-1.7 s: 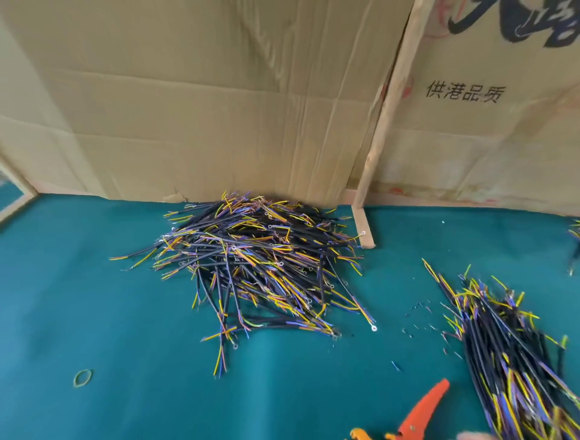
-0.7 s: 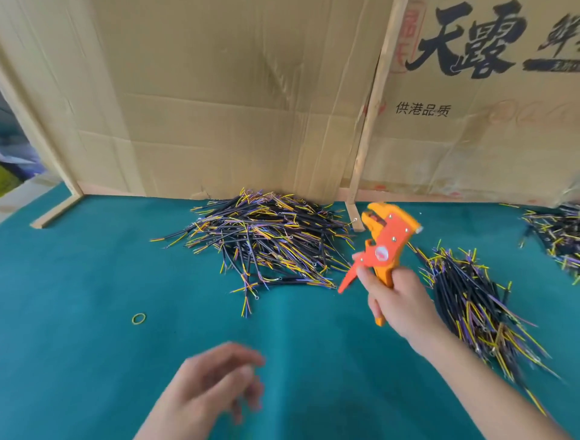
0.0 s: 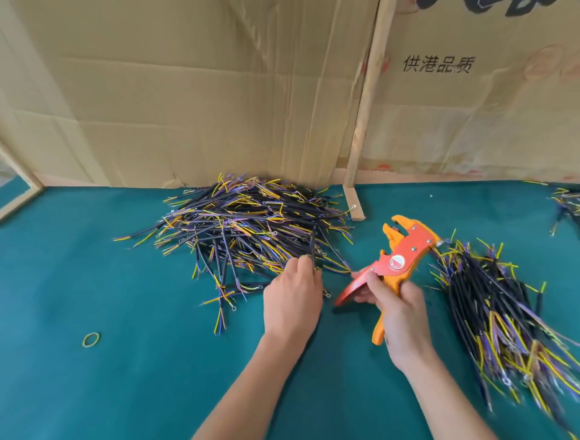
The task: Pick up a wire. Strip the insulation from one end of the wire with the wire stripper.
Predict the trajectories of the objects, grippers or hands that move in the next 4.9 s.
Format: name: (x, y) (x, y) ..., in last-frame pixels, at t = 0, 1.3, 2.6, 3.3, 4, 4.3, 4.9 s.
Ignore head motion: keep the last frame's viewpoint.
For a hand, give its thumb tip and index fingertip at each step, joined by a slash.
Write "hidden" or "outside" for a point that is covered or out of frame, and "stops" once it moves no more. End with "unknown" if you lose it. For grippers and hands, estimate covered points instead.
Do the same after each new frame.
orange wire stripper: (394, 268) (386, 279) (387, 274) (365, 293) (387, 280) (378, 281) (360, 288)
black wire with colored leads: (313, 249) (355, 330) (318, 314) (258, 298) (287, 320) (280, 320) (283, 316)
left hand: (318, 266)/(309, 271) (351, 311)/(354, 307) (321, 300)/(329, 288) (248, 289)/(248, 294) (320, 286)/(320, 291) (306, 282)/(311, 290) (316, 281)/(320, 293)
right hand: (370, 274)/(357, 278) (368, 279)/(346, 281) (366, 275)/(339, 264) (350, 310)/(319, 309) (370, 281)/(341, 280) (359, 286)/(330, 284) (341, 303)/(318, 298)

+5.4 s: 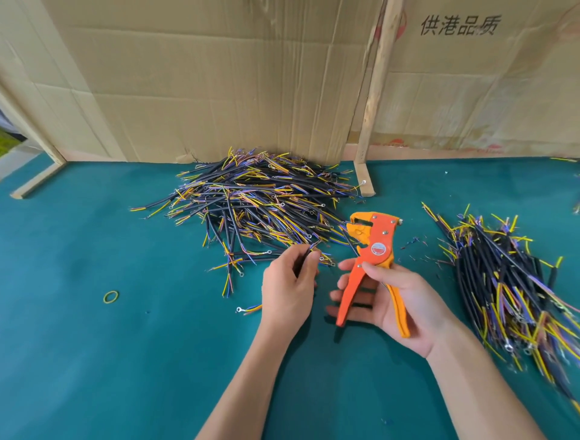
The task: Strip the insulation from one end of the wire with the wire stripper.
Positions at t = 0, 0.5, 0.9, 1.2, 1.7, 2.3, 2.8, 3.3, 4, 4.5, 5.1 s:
orange wire stripper: (376, 255) (364, 272) (363, 277) (368, 277) (366, 278) (367, 276) (358, 282) (360, 281) (361, 281) (361, 277) (359, 281)
left hand: (315, 251)/(317, 263) (315, 257)/(306, 263) stops
right hand: (356, 267)/(335, 270) (347, 300)/(331, 300) (348, 311)/(335, 303) (344, 310)/(348, 303) (338, 307)/(350, 307) (343, 311)/(334, 298) (336, 324)/(326, 304) (329, 305)/(333, 306) (329, 305)/(340, 308) (322, 303)/(346, 310) (335, 323)/(324, 307)

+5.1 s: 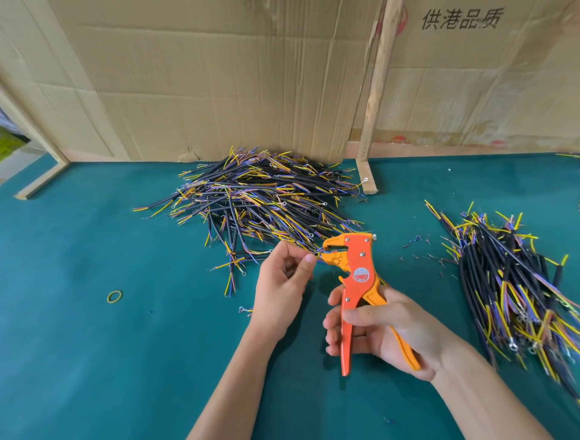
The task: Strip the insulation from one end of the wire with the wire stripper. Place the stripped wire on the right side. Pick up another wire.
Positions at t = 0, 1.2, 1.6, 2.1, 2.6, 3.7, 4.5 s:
orange wire stripper: (361, 280) (380, 268) (389, 265) (404, 259) (461, 248) (396, 255) (473, 241)
black wire with colored leads: (285, 277) (375, 226) (458, 254) hidden hidden hidden hidden
black wire with colored leads: hidden hidden hidden hidden (260, 168) (320, 307) (388, 257)
left hand: (312, 255)/(308, 265) (382, 184)/(388, 180) (440, 207)/(436, 206) (260, 192)/(266, 199) (271, 157)/(278, 155) (336, 266)/(336, 258) (349, 291)/(351, 280)
right hand: (337, 322)/(326, 306) (360, 299)/(340, 281) (363, 296)/(350, 278) (379, 276)/(360, 260) (438, 256)/(417, 238) (390, 290)/(345, 260) (455, 254)/(420, 228)

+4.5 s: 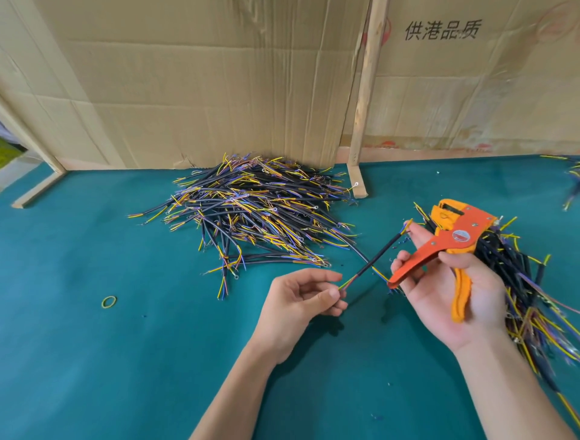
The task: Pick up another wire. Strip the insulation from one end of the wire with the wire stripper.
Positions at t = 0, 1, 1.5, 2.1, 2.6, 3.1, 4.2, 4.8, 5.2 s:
orange wire stripper: (456, 241) (468, 244) (453, 246) (392, 259) (358, 275) stops
black wire with colored leads: (375, 259) (367, 256) (358, 241) (277, 261) (291, 273) stops
left hand: (338, 292)/(340, 281) (294, 275)/(299, 272) (290, 243)/(294, 234) (274, 215)/(282, 211) (303, 252)/(311, 249) (303, 256)/(311, 253) (304, 260)/(315, 257) stops
right hand: (438, 254)/(406, 229) (455, 248)/(428, 233) (438, 249)/(414, 236) (381, 290)/(352, 275) (342, 305)/(320, 290) (346, 309)/(321, 290) (338, 311)/(320, 296) (336, 295)/(331, 302) (335, 296)/(337, 303)

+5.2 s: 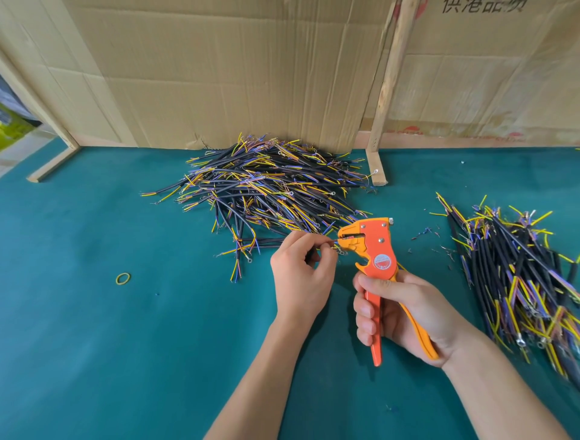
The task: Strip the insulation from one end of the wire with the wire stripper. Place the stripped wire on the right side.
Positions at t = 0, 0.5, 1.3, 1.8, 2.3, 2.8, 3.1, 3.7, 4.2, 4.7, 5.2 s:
orange wire stripper: (382, 268) (381, 268) (384, 261) (397, 256) (383, 265) (377, 270) (379, 270) (382, 264) (399, 256) (404, 253) (403, 253)
black wire with colored leads: (309, 259) (309, 260) (312, 261) (312, 259) (307, 257) (310, 258) (310, 259) (315, 259) (360, 202) outside outside
left hand: (322, 247)/(333, 247) (321, 246)/(332, 247) (324, 249)/(336, 248) (319, 243)/(328, 240) (310, 244)/(322, 240) (316, 245)/(327, 243) (317, 245)/(327, 242) (321, 244)/(331, 244) (361, 190)/(370, 180) (346, 184)/(352, 183) (248, 198)/(244, 183)
right hand: (355, 284)/(356, 292) (355, 285)/(354, 292) (348, 277)/(381, 296) (378, 287)/(361, 258) (362, 286)/(346, 266) (351, 309)/(341, 279) (350, 300)/(345, 285) (346, 280)/(352, 281) (374, 282)/(359, 257) (383, 273)/(361, 253) (383, 270)/(361, 251)

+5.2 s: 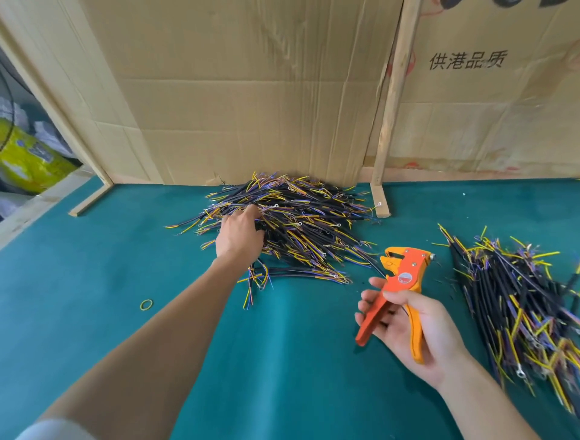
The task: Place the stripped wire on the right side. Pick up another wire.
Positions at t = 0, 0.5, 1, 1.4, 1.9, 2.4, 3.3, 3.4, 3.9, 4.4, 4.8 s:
black wire with colored leads: (254, 245) (273, 261) (277, 254) (260, 205) (277, 225) (284, 243) (266, 237) (266, 237) (273, 239) stops
left hand: (260, 230)/(257, 216) (268, 240)/(272, 229) (279, 211)/(281, 216) (291, 199)/(290, 185) (296, 211)/(285, 215) (290, 218)/(296, 195) (278, 204)/(287, 219) (279, 206)/(286, 218) (289, 204)/(293, 207) (296, 202)/(302, 194) (296, 207)/(303, 199)

